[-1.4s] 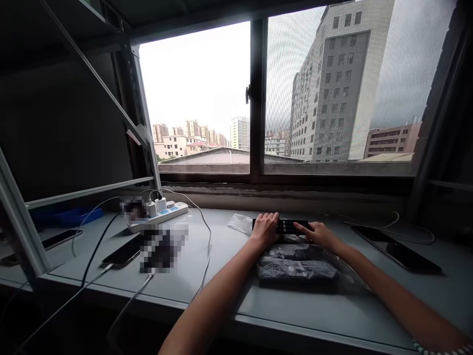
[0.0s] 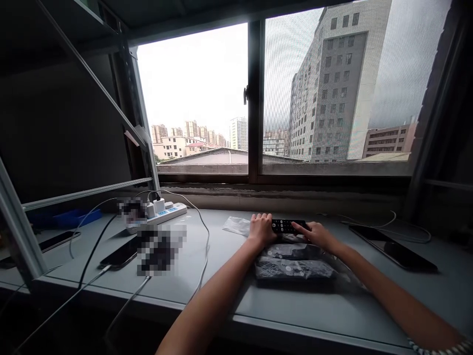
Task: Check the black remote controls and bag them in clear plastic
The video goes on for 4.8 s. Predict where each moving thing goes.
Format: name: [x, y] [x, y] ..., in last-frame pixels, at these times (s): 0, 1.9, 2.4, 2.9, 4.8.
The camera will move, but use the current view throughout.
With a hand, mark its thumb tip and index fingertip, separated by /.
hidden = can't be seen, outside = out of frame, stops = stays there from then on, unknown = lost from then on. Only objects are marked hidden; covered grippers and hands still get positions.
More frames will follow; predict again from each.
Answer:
black remote control: [284, 227] [306, 215] [305, 218] [305, 220] [302, 219]
clear plastic bag: [240, 226] [251, 227] [251, 232] [251, 232] [246, 215]
left hand: [280, 234]/[271, 224] [270, 221]/[269, 222] [271, 224]/[272, 221] [271, 222]/[272, 223] [266, 221]/[273, 218]
right hand: [292, 225]/[301, 240] [328, 207]/[317, 216] unknown

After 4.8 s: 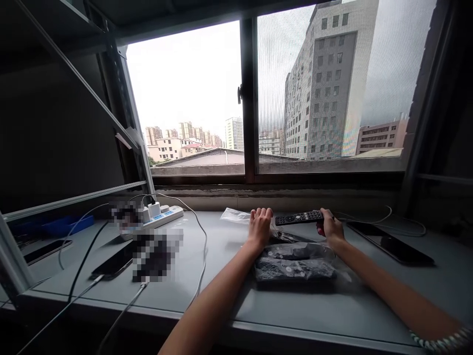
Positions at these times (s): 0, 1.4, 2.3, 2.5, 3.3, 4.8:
black remote control: [300, 218] [291, 220] [292, 222] [294, 223] [299, 205] hidden
clear plastic bag: [244, 217] [249, 227] [254, 225] [255, 224] [252, 228] [262, 235]
left hand: [265, 222]/[271, 218] [269, 223]/[271, 226] [271, 222]/[273, 223] [270, 219]/[275, 220] [274, 225]/[272, 226] [278, 229]/[280, 231]
right hand: [319, 211]/[316, 216] [296, 220]/[300, 218] [295, 223]/[296, 224] [296, 222]/[297, 221] [319, 221]/[303, 207] unknown

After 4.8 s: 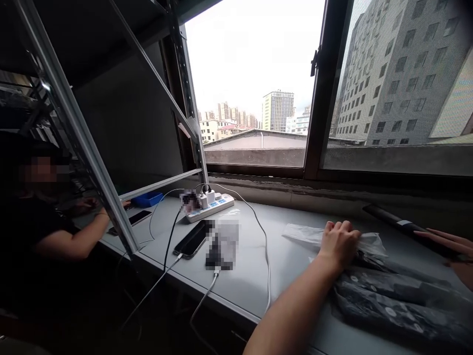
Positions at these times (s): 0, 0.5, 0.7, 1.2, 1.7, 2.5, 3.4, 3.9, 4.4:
black remote control: hidden hidden hidden [407, 228] [387, 220] [436, 212] [439, 233] [423, 237] [424, 236]
clear plastic bag: [329, 240] [327, 241] [327, 243] [330, 236] [317, 233] [321, 230] [329, 230] stops
left hand: [356, 238]/[356, 241] [351, 241]/[356, 243] [354, 244]/[356, 245] [354, 242]/[359, 232] [341, 234]/[351, 238] [345, 232]/[355, 237] [367, 244]/[362, 231] [364, 245]/[366, 235] [363, 249]/[362, 237]

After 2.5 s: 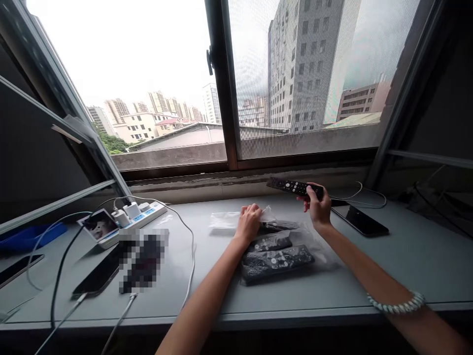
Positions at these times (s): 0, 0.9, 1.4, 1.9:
black remote control: [296, 187] [298, 201] [289, 207] [288, 206]
left hand: [254, 216]/[262, 217] [267, 221]/[264, 212] [265, 222]/[265, 214] [265, 226]/[263, 216]
right hand: [308, 188]/[307, 185] [323, 187]/[313, 188] [311, 185]/[298, 190] [311, 183]/[297, 189]

